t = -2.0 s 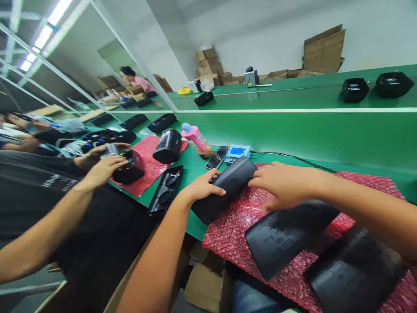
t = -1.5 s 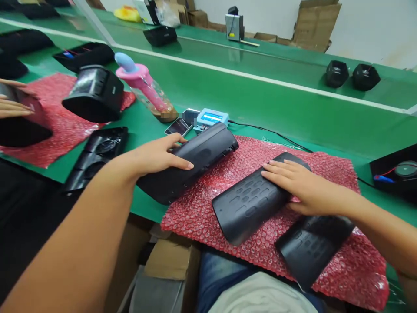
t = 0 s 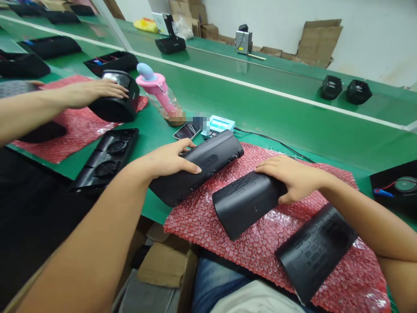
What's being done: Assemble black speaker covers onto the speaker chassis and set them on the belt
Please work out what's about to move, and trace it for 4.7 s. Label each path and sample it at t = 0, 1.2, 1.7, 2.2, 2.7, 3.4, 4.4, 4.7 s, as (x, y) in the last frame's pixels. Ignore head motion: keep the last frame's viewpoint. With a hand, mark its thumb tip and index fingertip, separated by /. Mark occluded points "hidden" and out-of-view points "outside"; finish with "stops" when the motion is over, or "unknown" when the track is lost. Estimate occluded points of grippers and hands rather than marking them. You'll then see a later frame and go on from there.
right hand: (279, 199)/(255, 177) (275, 194)/(252, 177) (273, 192)/(253, 178) (280, 187)/(256, 182) stops

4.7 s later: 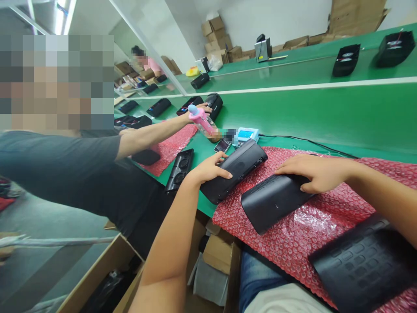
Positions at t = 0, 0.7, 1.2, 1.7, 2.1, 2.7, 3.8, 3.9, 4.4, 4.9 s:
black speaker chassis: (278, 199) (284, 197) (287, 194) (290, 192) (290, 192) (290, 192) (292, 192) (292, 192) (286, 191) (285, 190)
right hand: (304, 187)/(276, 180) (311, 184)/(278, 183) (307, 159)/(292, 153) (305, 160)/(296, 157) (306, 161)/(295, 160) (306, 158)/(298, 158) (305, 156)/(300, 156) (306, 156)/(300, 157) (293, 205)/(280, 189) (286, 211)/(281, 200)

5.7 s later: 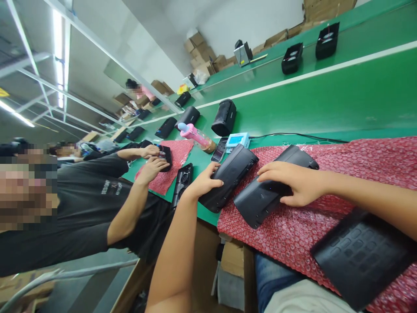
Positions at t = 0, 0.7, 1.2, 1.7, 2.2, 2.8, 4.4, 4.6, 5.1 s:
black speaker with patterned cover: (229, 177) (230, 177) (228, 177) (228, 178) (228, 178) (229, 179) (328, 76) (326, 88) (326, 88)
black speaker chassis: (276, 185) (270, 187) (274, 185) (274, 189) (276, 191) (278, 191) (299, 164) (275, 184) (270, 191)
left hand: (222, 182)/(223, 169) (223, 182)/(224, 169) (223, 182)/(223, 168) (223, 182)/(223, 168) (223, 182)/(223, 168) (227, 186)/(225, 168) (313, 109)/(309, 93) (295, 157)/(287, 137) (269, 196)/(278, 157)
right hand: (283, 198)/(259, 184) (292, 177)/(266, 165) (277, 186)/(255, 179) (281, 189)/(259, 183) (284, 190)/(264, 190) (286, 192)/(266, 189) (275, 187)/(268, 183) (284, 192)/(280, 164) (289, 170)/(280, 148)

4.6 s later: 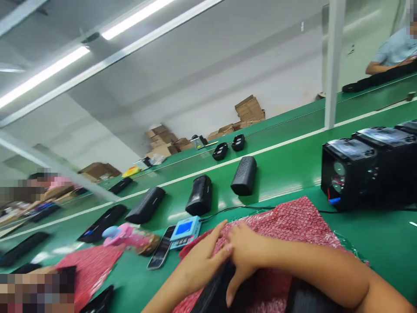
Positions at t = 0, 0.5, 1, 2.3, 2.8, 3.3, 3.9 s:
black speaker chassis: (220, 287) (219, 297) (219, 305) (216, 301) (216, 301) stops
left hand: (232, 245)/(229, 221) (213, 310)/(225, 244) outside/(226, 246) (207, 293)/(226, 246) stops
right hand: (231, 294)/(227, 252) (234, 258)/(226, 233) (240, 273)/(230, 236) outside/(218, 309) outside/(219, 308) outside/(220, 308) outside/(222, 305)

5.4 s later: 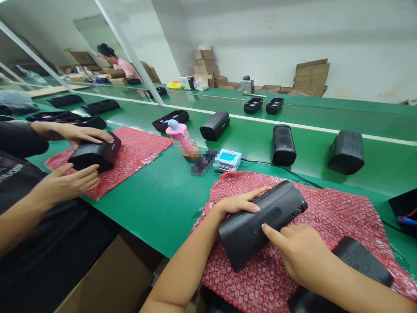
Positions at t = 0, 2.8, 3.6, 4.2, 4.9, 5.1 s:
black speaker chassis: (263, 225) (156, 204) (149, 186) stops
black patterned speaker cover: hidden (147, 191) (256, 212) (372, 226) (343, 220) (343, 220)
left hand: (261, 213)/(273, 190) (168, 189)/(129, 158) (266, 219)/(257, 185) (369, 250)/(387, 214) (301, 186)/(298, 186) (299, 188)/(299, 188)
right hand: (286, 249)/(262, 229) (307, 274)/(293, 261) (315, 279)/(298, 261) outside/(331, 289) (318, 166)/(320, 161) (317, 139)/(327, 134)

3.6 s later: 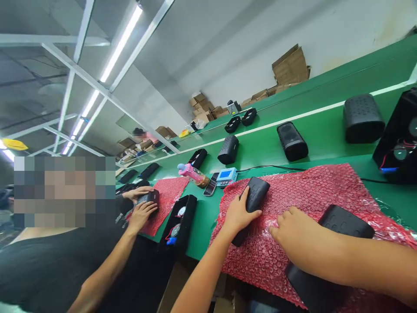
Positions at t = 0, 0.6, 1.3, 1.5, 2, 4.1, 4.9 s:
black patterned speaker cover: (250, 209) (343, 188) (323, 191) stops
black speaker with patterned cover: (229, 150) (229, 150) (229, 150) (229, 150) (229, 150) (263, 162) (266, 166)
left hand: (259, 212)/(247, 187) (347, 210)/(356, 172) (288, 174)/(286, 175) (287, 177)/(287, 177) (286, 177)/(290, 176) (236, 162)/(245, 154) (254, 165)/(244, 152)
right hand: (287, 244)/(277, 235) (305, 267)/(292, 247) (282, 155)/(286, 149) (285, 130)/(294, 121) (298, 134)/(306, 125) (254, 164)/(256, 164) (253, 173)/(259, 158)

